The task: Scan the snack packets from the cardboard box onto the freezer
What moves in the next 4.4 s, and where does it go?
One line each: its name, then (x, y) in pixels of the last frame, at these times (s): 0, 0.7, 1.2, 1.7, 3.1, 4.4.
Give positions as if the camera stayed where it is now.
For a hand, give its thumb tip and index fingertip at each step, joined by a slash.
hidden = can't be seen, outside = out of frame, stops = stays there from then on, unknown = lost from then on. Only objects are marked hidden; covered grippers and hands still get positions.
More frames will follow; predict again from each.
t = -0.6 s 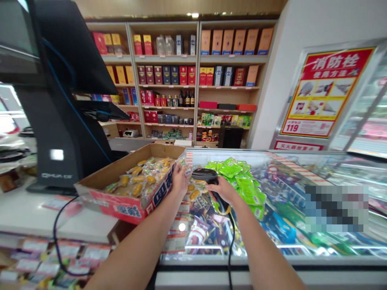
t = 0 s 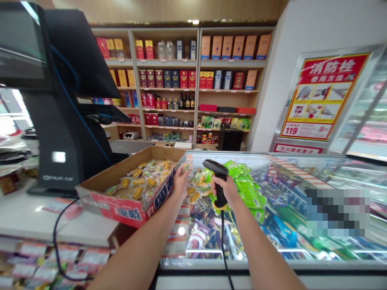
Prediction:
yellow snack in clear wrapper: hidden hidden (159, 165) (190, 157) (196, 177) hidden
left hand: (191, 169)/(187, 166) (173, 158)/(170, 159) (163, 165)/(160, 160) (195, 156)/(190, 158) (196, 172)/(196, 168) (155, 164)/(150, 160)
right hand: (211, 177)/(213, 181) (218, 172)/(218, 173) (218, 171)/(218, 174) (218, 172)/(217, 174) (214, 175)/(216, 179) (214, 174)/(215, 178)

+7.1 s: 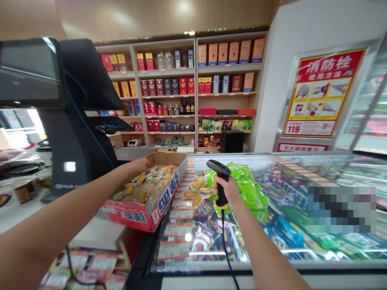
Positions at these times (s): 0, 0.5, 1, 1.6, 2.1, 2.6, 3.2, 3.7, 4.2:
black handheld barcode scanner: (221, 177) (220, 177) (221, 177) (218, 179) (214, 183) (220, 178) stops
yellow snack in clear wrapper: hidden (143, 181) (166, 149) (193, 176) (192, 177) (199, 182) hidden hidden hidden
left hand: (152, 171)/(150, 169) (148, 182)/(146, 178) (172, 152)/(174, 149) (199, 177)/(193, 168) (199, 179)/(195, 168) (198, 178)/(199, 171) (179, 165)/(176, 164) (145, 182)/(140, 178) unknown
right hand: (213, 176)/(216, 182) (213, 177)/(214, 181) (213, 176)/(215, 181) (211, 181)/(214, 185) (207, 186)/(211, 192) (213, 178)/(215, 183) stops

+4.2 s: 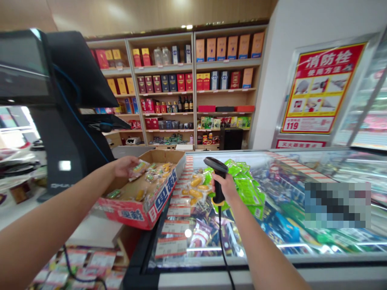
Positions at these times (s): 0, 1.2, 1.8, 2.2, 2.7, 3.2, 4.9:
black handheld barcode scanner: (218, 174) (213, 179) (220, 173) (222, 172) (222, 172) (220, 172) (211, 183)
yellow snack in clear wrapper: (136, 176) (136, 176) (136, 176) (136, 176) (139, 173) (142, 171) (183, 168)
right hand: (211, 174)/(212, 180) (205, 182)/(208, 186) (212, 172)/(215, 178) (215, 170)/(217, 175) (214, 171)/(216, 176) (213, 172)/(215, 176) (206, 189)/(211, 193)

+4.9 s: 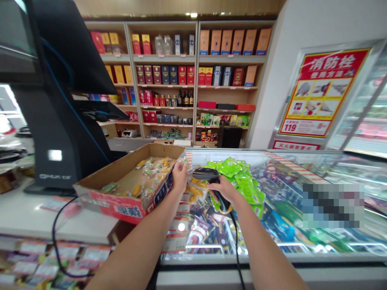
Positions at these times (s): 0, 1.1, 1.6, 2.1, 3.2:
black handheld barcode scanner: (212, 180) (221, 170) (219, 171) (218, 172) (212, 180)
yellow snack in clear wrapper: (141, 164) (141, 164) (147, 158) (152, 151) hidden
right hand: (207, 186)/(212, 191) (213, 170)/(215, 177) (211, 172)/(213, 179) (211, 172)/(213, 180) (205, 184)/(210, 189)

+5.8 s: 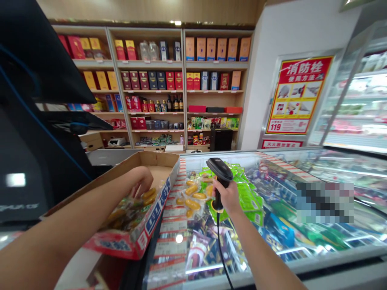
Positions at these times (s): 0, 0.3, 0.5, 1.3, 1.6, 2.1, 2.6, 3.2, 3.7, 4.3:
black handheld barcode scanner: (220, 176) (220, 177) (220, 177) (219, 177) (211, 187) (209, 189) (222, 177) (222, 177) (217, 178) (216, 180)
yellow snack in clear wrapper: hidden hidden (138, 206) (187, 171) (180, 173) (179, 174) (186, 175) hidden hidden hidden
yellow snack in clear wrapper: (149, 195) (149, 195) (149, 195) (149, 195) (149, 195) (149, 195) (149, 195) hidden hidden (164, 160)
right hand: (212, 179)/(214, 187) (212, 179)/(213, 188) (212, 179)/(213, 189) (211, 180)/(214, 188) (205, 193)/(210, 199) (203, 197)/(211, 204) (215, 179)/(217, 185) (213, 177)/(216, 184) (209, 181)/(213, 188) (208, 181)/(212, 190)

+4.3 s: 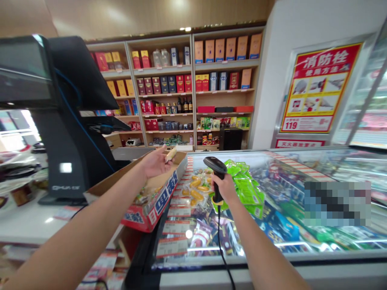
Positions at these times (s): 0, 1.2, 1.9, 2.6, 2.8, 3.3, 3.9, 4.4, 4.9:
black handheld barcode scanner: (217, 173) (209, 182) (223, 171) (224, 170) (224, 171) (222, 171) (208, 181) (209, 181) (220, 173)
yellow snack in clear wrapper: (171, 155) (183, 168) (194, 180) hidden hidden hidden hidden hidden hidden
yellow snack in clear wrapper: hidden hidden hidden hidden (147, 175) (181, 161) (187, 175) (187, 177) (198, 180)
left hand: (170, 150)/(172, 153) (183, 166)/(185, 165) (195, 172)/(194, 168) unknown
right hand: (210, 174)/(213, 182) (203, 189)/(207, 192) (217, 171)/(217, 173) (218, 171)/(217, 172) (217, 171)/(217, 172) (215, 172)/(215, 173) (201, 187)/(206, 191) (202, 187)/(206, 192) (213, 173)/(214, 176)

